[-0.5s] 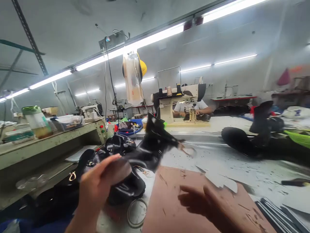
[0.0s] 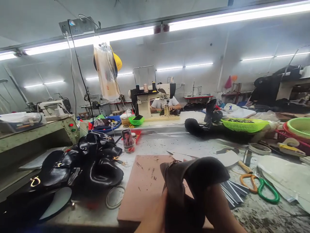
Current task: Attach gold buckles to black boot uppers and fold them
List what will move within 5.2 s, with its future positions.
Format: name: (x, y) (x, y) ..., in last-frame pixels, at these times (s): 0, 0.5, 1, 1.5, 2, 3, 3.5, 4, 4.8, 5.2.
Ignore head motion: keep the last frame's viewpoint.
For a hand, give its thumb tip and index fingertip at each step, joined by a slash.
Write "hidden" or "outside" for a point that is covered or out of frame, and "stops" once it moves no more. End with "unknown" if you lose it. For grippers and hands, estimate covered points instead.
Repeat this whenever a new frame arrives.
black boot upper with gold buckle: (186, 191) (191, 200) (189, 207) (179, 214) outside (167, 194) (166, 199) (169, 200) (173, 201) (174, 201)
left hand: (186, 232)/(175, 183) outside/(165, 201) (145, 232)/(151, 218) (187, 226)/(188, 229) (180, 214)/(181, 205) outside outside outside outside outside

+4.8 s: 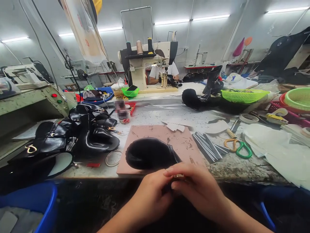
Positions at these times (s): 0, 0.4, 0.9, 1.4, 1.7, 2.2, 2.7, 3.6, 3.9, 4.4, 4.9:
left hand: (177, 189)/(185, 184) (175, 193)/(180, 193) (171, 186)/(172, 187) (174, 192)/(172, 191) (172, 189)/(170, 187) (172, 186)/(167, 184) (173, 186)/(168, 184) (173, 189)/(170, 187) (172, 189)/(170, 189) (181, 194)/(181, 190) (180, 188)/(180, 187)
right hand: (174, 180)/(170, 172) (180, 179)/(178, 169) (188, 172)/(181, 168) (176, 177)/(172, 179) (180, 186)/(169, 175) (178, 192)/(174, 197) (177, 194)/(169, 178) (184, 198)/(173, 201) (189, 202)/(181, 202) (195, 206)/(189, 208) (187, 196)/(187, 198)

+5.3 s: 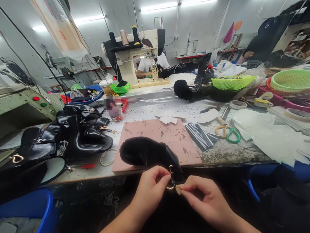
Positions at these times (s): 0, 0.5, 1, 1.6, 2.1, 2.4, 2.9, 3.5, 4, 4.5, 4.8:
left hand: (169, 175)/(170, 178) (172, 186)/(172, 177) (171, 187)/(177, 182) (167, 185)/(170, 180) (165, 186)/(168, 181) (170, 190)/(179, 183) (170, 192)/(178, 184) (173, 188)/(173, 186) (172, 186)/(170, 187) (168, 188)/(167, 185) (169, 189)/(170, 186)
right hand: (182, 188)/(181, 193) (180, 188)/(175, 185) (179, 184)/(174, 176) (173, 173)/(171, 179) (176, 170)/(176, 177) (175, 174)/(171, 178) (175, 174)/(169, 173) (172, 179)/(176, 181) (170, 178)/(172, 179) (170, 181)/(171, 181) (170, 182)/(171, 178)

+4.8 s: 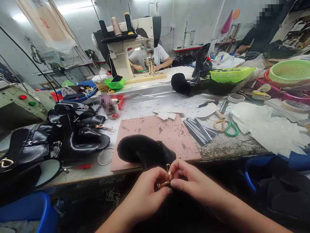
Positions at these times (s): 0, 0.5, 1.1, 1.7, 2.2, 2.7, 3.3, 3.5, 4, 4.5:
left hand: (169, 189)/(170, 185) (170, 191)/(169, 187) (169, 175)/(170, 181) (165, 173)/(166, 182) (171, 189)/(171, 177) (167, 187)/(173, 181) (171, 183)/(170, 180) (170, 174)/(172, 180) (166, 169)/(167, 175) (165, 169)/(166, 174)
right hand: (170, 182)/(171, 177) (170, 170)/(173, 172) (172, 185)/(172, 177) (179, 183)/(176, 182) (183, 180)/(183, 182) (178, 180)/(179, 182) (174, 179)/(169, 175) (174, 177)/(169, 174) (172, 177)/(172, 184) (169, 179)/(175, 187)

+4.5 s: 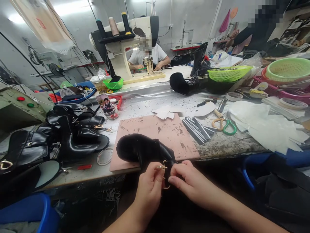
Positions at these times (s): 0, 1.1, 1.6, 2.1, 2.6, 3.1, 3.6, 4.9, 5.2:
black boot upper with gold buckle: (151, 152) (134, 115) (131, 116) (134, 112) stops
black boot upper with gold buckle: (77, 139) (77, 139) (68, 153) (123, 166) (158, 169) (154, 170) (150, 162) (151, 166) (153, 167)
left hand: (163, 168)/(165, 173) (70, 156)/(65, 153) (50, 155)/(50, 146) (124, 176)/(122, 159) (128, 169)/(133, 163) (122, 170)/(128, 170) (149, 161)/(152, 161) (158, 163)/(158, 157) (157, 163)/(157, 158)
right hand: (167, 177)/(173, 186) (133, 106)/(137, 103) (134, 113)/(134, 107) (126, 153)/(123, 146) (172, 154)/(171, 156) (178, 152)/(176, 157) (159, 154)/(159, 155) (160, 159)/(158, 153) (167, 150)/(174, 157)

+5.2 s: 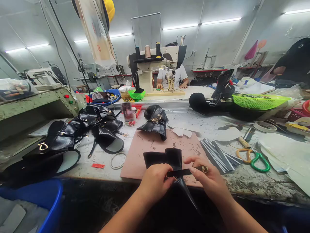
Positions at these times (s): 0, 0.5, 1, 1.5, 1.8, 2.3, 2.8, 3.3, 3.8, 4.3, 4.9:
left hand: (173, 179)/(173, 173) (173, 181)/(170, 172) (163, 180)/(165, 180) (165, 178)/(165, 183) (165, 177)/(161, 177) (167, 187)/(163, 177) (173, 195)/(167, 188) (162, 176)/(165, 176) (165, 183)/(169, 185) (166, 170)/(170, 166) (168, 173)/(169, 168)
right hand: (188, 167)/(195, 178) (176, 171)/(170, 166) (174, 172)/(163, 166) (171, 171)/(164, 163) (175, 173)/(170, 171) (172, 180)/(175, 181) (175, 180)/(172, 176) (176, 182)/(171, 181) (177, 187)/(173, 187) (175, 178)/(176, 176) (175, 180)/(176, 179)

